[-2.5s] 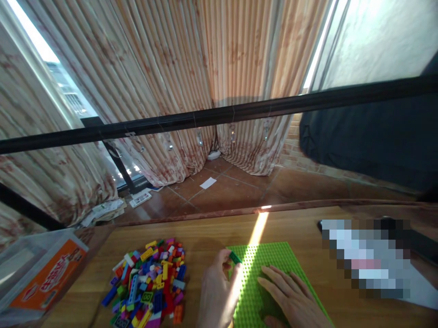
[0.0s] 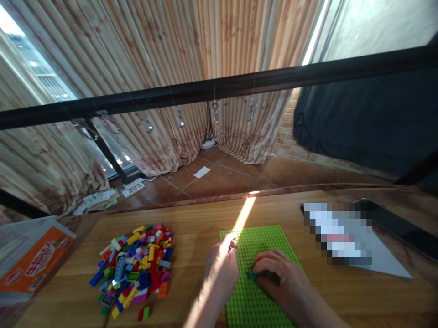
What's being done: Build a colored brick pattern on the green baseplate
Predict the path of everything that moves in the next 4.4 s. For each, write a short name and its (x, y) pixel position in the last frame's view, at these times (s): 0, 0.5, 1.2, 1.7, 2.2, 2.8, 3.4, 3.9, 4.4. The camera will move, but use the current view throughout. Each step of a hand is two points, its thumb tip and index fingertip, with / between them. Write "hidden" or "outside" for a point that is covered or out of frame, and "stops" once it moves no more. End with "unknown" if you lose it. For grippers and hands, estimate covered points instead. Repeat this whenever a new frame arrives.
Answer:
dark green brick: (252, 273) (247, 257) (245, 255) (246, 252) (247, 256) (250, 258) (248, 260) stops
left hand: (234, 248)/(240, 238) (232, 249)/(238, 243) (227, 246)/(229, 231) (227, 247)/(230, 231) (231, 247)/(231, 231) (240, 253)/(231, 233) (239, 256)/(232, 235) (238, 260)/(233, 237) (238, 259)/(234, 240)
right hand: (263, 277)/(256, 279) (258, 259)/(246, 239) (257, 256)/(246, 235) (257, 254)/(247, 235) (257, 258)/(245, 239) (255, 260)/(244, 242) (254, 262)/(242, 244) (253, 265)/(239, 247) (253, 265)/(241, 250)

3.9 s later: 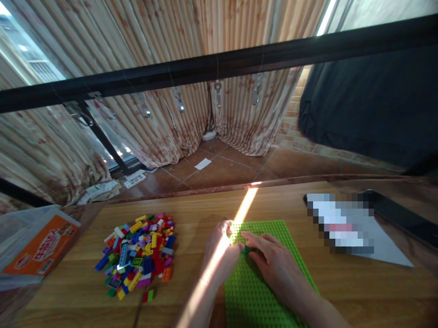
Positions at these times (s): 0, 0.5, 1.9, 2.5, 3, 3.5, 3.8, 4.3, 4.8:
left hand: (239, 247)/(234, 226) (239, 247)/(235, 229) (238, 246)/(236, 226) (234, 237)/(233, 225) (230, 235)/(234, 225) (243, 242)/(234, 225) (243, 242)/(233, 224) (242, 241)/(231, 221) (231, 230)/(230, 222)
right hand: (254, 252)/(240, 236) (253, 252)/(242, 238) (251, 251)/(239, 237) (254, 246)/(246, 231) (254, 247)/(245, 231) (253, 247)/(243, 233) (251, 246)/(241, 232) (251, 247)/(239, 232) (271, 233)/(265, 220)

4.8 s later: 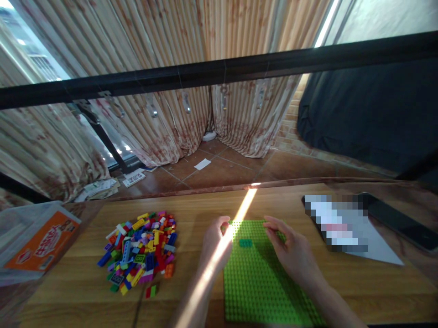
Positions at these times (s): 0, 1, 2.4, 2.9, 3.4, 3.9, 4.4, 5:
left hand: (232, 229)/(231, 221) (248, 246)/(251, 244) (103, 229)/(108, 226) (83, 242)/(84, 237) (77, 244)/(77, 239) (72, 249)/(71, 243) (70, 249)/(68, 245) (65, 252)/(63, 248)
right hand: (271, 231)/(265, 219) (275, 232)/(270, 232) (171, 271)/(167, 268) (151, 273)/(143, 260) (169, 259)/(165, 251) (145, 259)/(139, 245) (146, 261)/(137, 253) (165, 244)/(161, 234)

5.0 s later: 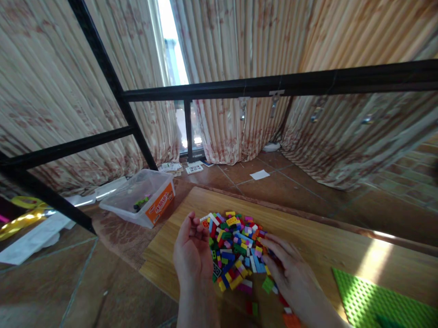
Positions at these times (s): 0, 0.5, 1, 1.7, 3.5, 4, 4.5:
small green brick: hidden hidden hidden hidden hidden (279, 256) (286, 271)
left hand: (192, 219)/(192, 215) (188, 221)/(188, 216) (188, 221)/(189, 216) (280, 244)/(281, 240) (356, 295)/(346, 265) (274, 232)/(289, 253) (289, 242)/(295, 273)
right hand: (266, 255)/(259, 240) (230, 263)/(219, 243) (230, 253)/(222, 246) (279, 258)/(277, 238) (335, 280)/(322, 267) (299, 264)/(289, 257) (300, 257)/(284, 243)

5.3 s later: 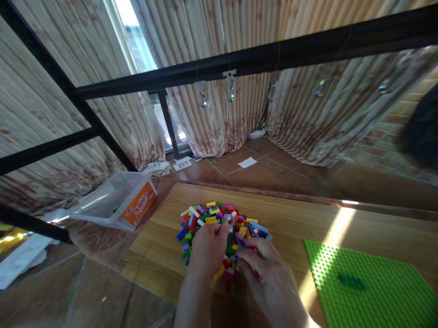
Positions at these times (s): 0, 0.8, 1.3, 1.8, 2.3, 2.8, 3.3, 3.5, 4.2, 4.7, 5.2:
small yellow brick: hidden hidden hidden hidden (246, 247) (252, 246) (259, 245) hidden hidden hidden hidden
white brick: hidden hidden hidden hidden hidden hidden hidden hidden hidden (211, 218) (250, 232)
left hand: (228, 225)/(224, 244) (223, 222)/(223, 236) (217, 220)/(220, 228) (212, 218)/(215, 227) (241, 239)/(247, 245) (256, 238)/(260, 247) (254, 237)/(258, 248) (239, 232)/(241, 241) (197, 218)/(198, 204) (211, 223)/(216, 205) (249, 242)/(252, 215)
right hand: (245, 259)/(234, 254) (243, 251)/(234, 256) (242, 257)/(233, 255) (228, 267)/(220, 263) (249, 253)/(241, 246) (259, 245)/(256, 240) (261, 246)/(255, 246) (252, 250)/(249, 246) (253, 251)/(247, 245) (257, 245)/(250, 237) (261, 235)/(254, 226)

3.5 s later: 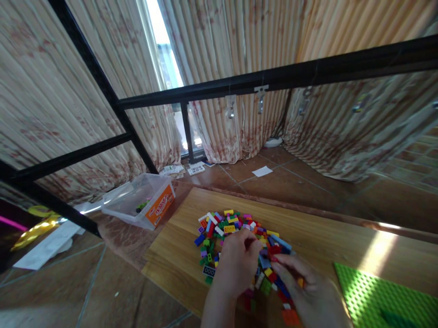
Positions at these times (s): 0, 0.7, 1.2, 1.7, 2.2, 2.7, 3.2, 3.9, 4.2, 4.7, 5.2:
white brick: hidden hidden (231, 225) (274, 245) (291, 252) (293, 250) (296, 248) hidden hidden hidden hidden
left hand: (261, 244)/(263, 253) (215, 224)/(215, 209) (231, 230)/(236, 213) (273, 255)/(276, 228) (283, 260)/(294, 235) (275, 237)/(273, 231) (270, 234)/(276, 248) (268, 237)/(269, 251) (262, 235)/(268, 247) (264, 235)/(267, 242) (274, 252)/(285, 244)
right hand: (275, 264)/(271, 260) (276, 266)/(268, 258) (281, 260)/(273, 250) (288, 249)/(277, 239) (285, 252)/(277, 244) (290, 254)/(285, 241) (290, 250)/(280, 249) (280, 252)/(275, 239) (281, 251)/(275, 243) (283, 255)/(278, 240) (284, 252)/(278, 240)

